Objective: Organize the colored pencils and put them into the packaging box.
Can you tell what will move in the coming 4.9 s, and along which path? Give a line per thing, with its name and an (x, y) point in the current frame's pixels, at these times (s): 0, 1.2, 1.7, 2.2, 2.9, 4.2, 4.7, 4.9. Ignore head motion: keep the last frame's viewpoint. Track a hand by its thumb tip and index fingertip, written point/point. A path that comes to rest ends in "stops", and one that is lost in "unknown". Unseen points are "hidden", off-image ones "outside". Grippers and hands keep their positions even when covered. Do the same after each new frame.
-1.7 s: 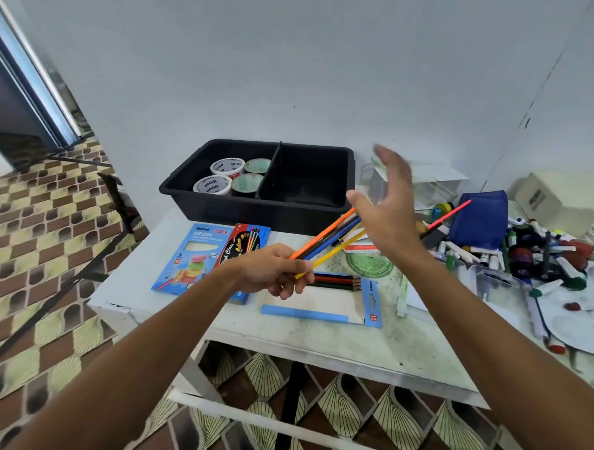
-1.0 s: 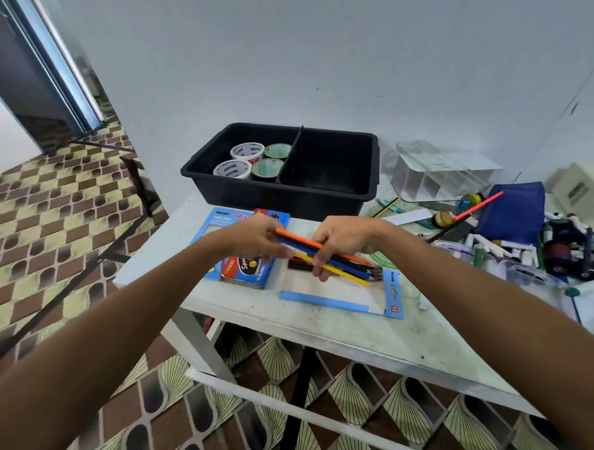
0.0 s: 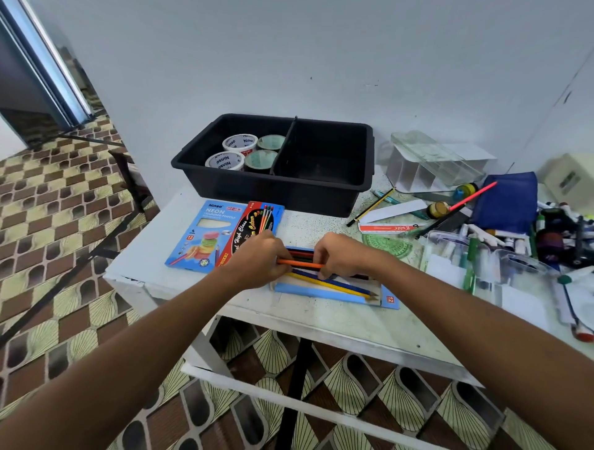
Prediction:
bunch of orange, blue and yellow pencils: (320, 276) (327, 271) (338, 253) stops
neon pink pencil: (471, 197) (471, 197) (471, 197) (471, 197) (476, 200) (540, 216) (540, 209) (556, 192)
black pencil: (438, 223) (438, 223) hidden hidden hidden (486, 213) (508, 192) (550, 166)
left hand: (294, 262)/(295, 251) (309, 269)/(302, 264) (363, 253)/(359, 249) (486, 231)/(477, 216) (488, 218)/(468, 208) (472, 219)/(475, 218) (495, 200)/(499, 201) (523, 183)/(522, 181)
right hand: (320, 277)/(317, 270) (349, 275)/(351, 268) (395, 235)/(395, 237) (524, 203)/(516, 199) (500, 191)/(487, 191) (511, 200)/(517, 192) (511, 196)/(508, 190) (540, 168)/(530, 169)

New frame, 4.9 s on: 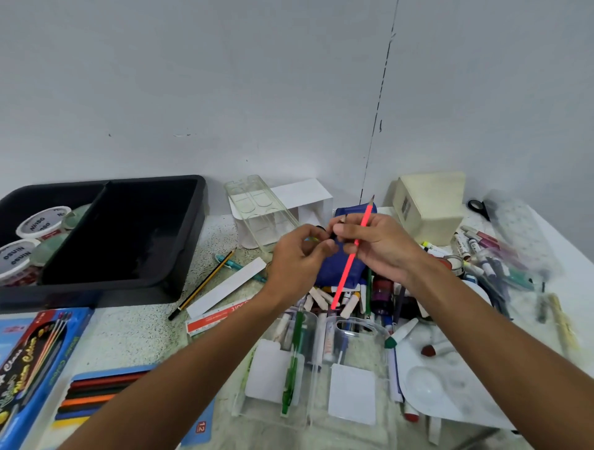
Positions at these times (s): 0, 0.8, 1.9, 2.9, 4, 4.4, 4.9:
neon pink pencil: (353, 255) (473, 260) (448, 239) (416, 246) (257, 270) (137, 348) (68, 435)
black pencil: (332, 234) (472, 264) (444, 241) (413, 244) (238, 273) (111, 354) (43, 441)
dark purple pencil: hidden hidden (432, 240) (404, 243) (239, 267) (117, 344) (50, 428)
green pencil: (369, 292) hidden hidden (398, 242) (227, 264) (95, 349) (33, 430)
dark blue pouch: (342, 255) (344, 243) (355, 231) (347, 242) stops
left hand: (331, 242)/(329, 241) (409, 274)/(393, 276) (375, 264)/(370, 261) (397, 232)/(397, 237) (232, 282)/(259, 296) (111, 376)/(127, 386) (39, 443)/outside
right hand: (334, 230)/(330, 228) (463, 222)/(454, 219) (435, 211)/(429, 209) (407, 213)/(400, 213) (254, 225)/(244, 219) (146, 287)/(189, 252) (66, 443)/(77, 430)

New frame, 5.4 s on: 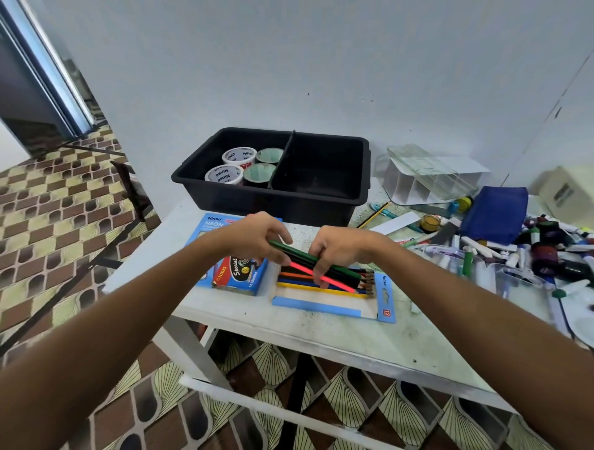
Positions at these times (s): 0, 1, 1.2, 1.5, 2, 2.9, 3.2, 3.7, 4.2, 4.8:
neon pink pencil: (320, 276) (366, 314) (366, 314) (366, 314) (366, 314) hidden hidden hidden hidden hidden
black pencil: (323, 270) (319, 298) (319, 298) (319, 298) (319, 298) hidden hidden hidden hidden hidden
dark purple pencil: (322, 266) (316, 294) (316, 294) (316, 294) (316, 294) hidden hidden hidden hidden hidden
green pencil: (314, 260) (305, 283) (305, 283) (311, 288) (317, 293) (295, 292) stops
light blue pencil tray insert: (334, 292) (334, 292) (334, 292) (334, 292) (334, 292) (334, 292) (334, 292) (333, 285) (335, 284) (328, 282)
light blue neon pencil box: (212, 234) (212, 234) (212, 234) (212, 234) (212, 234) (198, 244) (187, 247) (207, 261) (223, 272) (234, 276)
left hand: (288, 261)/(290, 249) (289, 282)/(291, 274) (292, 279)/(295, 272) (295, 282)/(295, 276) (307, 297)/(303, 284) (220, 248)/(212, 240) (219, 253)/(196, 227) (215, 281)/(222, 222) (218, 295)/(249, 241) (224, 295)/(257, 244)
right hand: (313, 279)/(319, 280) (321, 295)/(320, 283) (318, 292)/(319, 283) (332, 290)/(327, 289) (332, 303)/(332, 294) (291, 298)/(285, 264) (290, 303)/(284, 263) (286, 306)/(268, 271) (288, 305)/(285, 284) (281, 306)/(277, 282)

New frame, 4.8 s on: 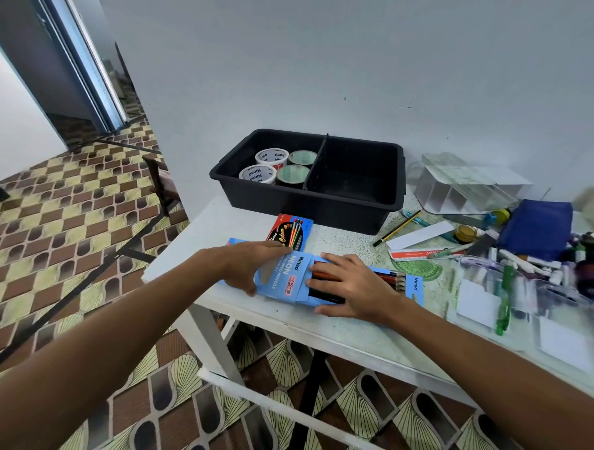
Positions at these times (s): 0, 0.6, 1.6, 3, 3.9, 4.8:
bunch of orange, blue and yellow pencils: (334, 282) (334, 282) (323, 264) (318, 265) hidden hidden
green pencil: (326, 293) (326, 293) (323, 275) (318, 275) hidden hidden
light blue pencil tray insert: (360, 286) (347, 290) (327, 266) (327, 263) (342, 248) hidden
light blue neon pencil box: (269, 273) (268, 276) (254, 259) (271, 260) (289, 250) (351, 204)
left hand: (257, 291)/(290, 243) (264, 298)/(292, 249) (254, 280)/(277, 231) (271, 280)/(292, 227) (292, 275)/(307, 217) (341, 216)/(334, 170)
right hand: (314, 306)/(309, 282) (320, 318)/(324, 257) (349, 308)/(342, 228) (337, 276)/(334, 249) (339, 247)/(341, 237) (390, 162)/(398, 160)

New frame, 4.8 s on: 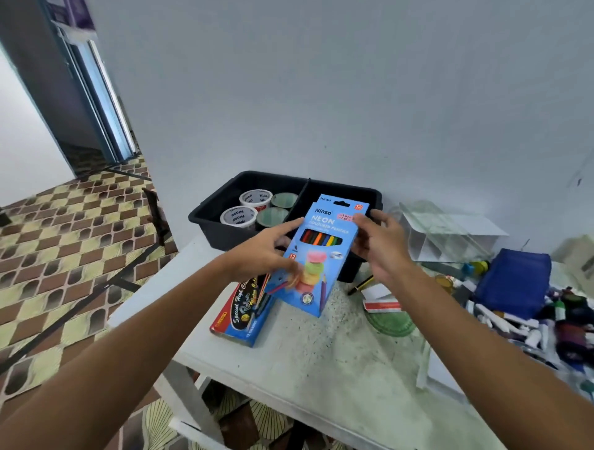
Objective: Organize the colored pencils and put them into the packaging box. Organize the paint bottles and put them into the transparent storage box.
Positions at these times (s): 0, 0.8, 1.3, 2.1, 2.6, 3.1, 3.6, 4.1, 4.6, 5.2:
light blue neon pencil box: (317, 254) (331, 209) (312, 232) stops
clear plastic tray: hidden hidden hidden hidden hidden outside outside outside (410, 319) (329, 358)
left hand: (305, 268)/(303, 219) (298, 223)/(298, 197) (291, 235)/(298, 213) (319, 229)/(327, 213) (505, 277)/(512, 255) outside outside (592, 321)/outside (390, 334)/(384, 278) (315, 381)/(312, 321)
right hand: (355, 214)/(366, 211) (339, 214)/(348, 192) (320, 242)/(321, 233) (339, 215)/(342, 204) (566, 278)/(565, 263) outside outside outside (447, 351)/(435, 312) (355, 401)/(350, 338)

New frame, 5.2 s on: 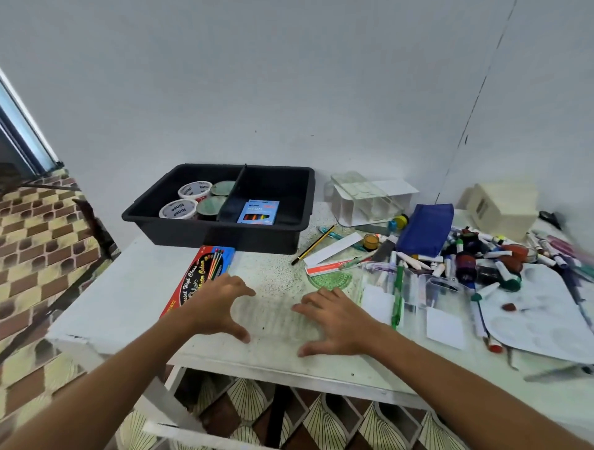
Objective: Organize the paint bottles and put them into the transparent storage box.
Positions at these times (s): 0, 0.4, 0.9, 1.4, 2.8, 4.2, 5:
clear plastic tray: (274, 320) (286, 318) stops
pale crayon in white wrapper: hidden hidden (415, 255) (415, 260) (272, 266) (243, 319) (242, 322)
yellow crayon in white wrapper: hidden hidden hidden (442, 270) (298, 274) (250, 318) (249, 321)
left hand: (261, 340)/(259, 294) (279, 323)/(280, 278) (405, 270)/(401, 260) (423, 268)/(418, 258) (265, 277)/(266, 268) (250, 307)/(252, 296) (247, 310)/(249, 303)
right hand: (299, 349)/(293, 301) (306, 315)/(304, 288) (440, 266)/(429, 255) (442, 264)/(426, 264) (300, 277)/(294, 260) (251, 309)/(251, 295) (252, 310)/(250, 310)

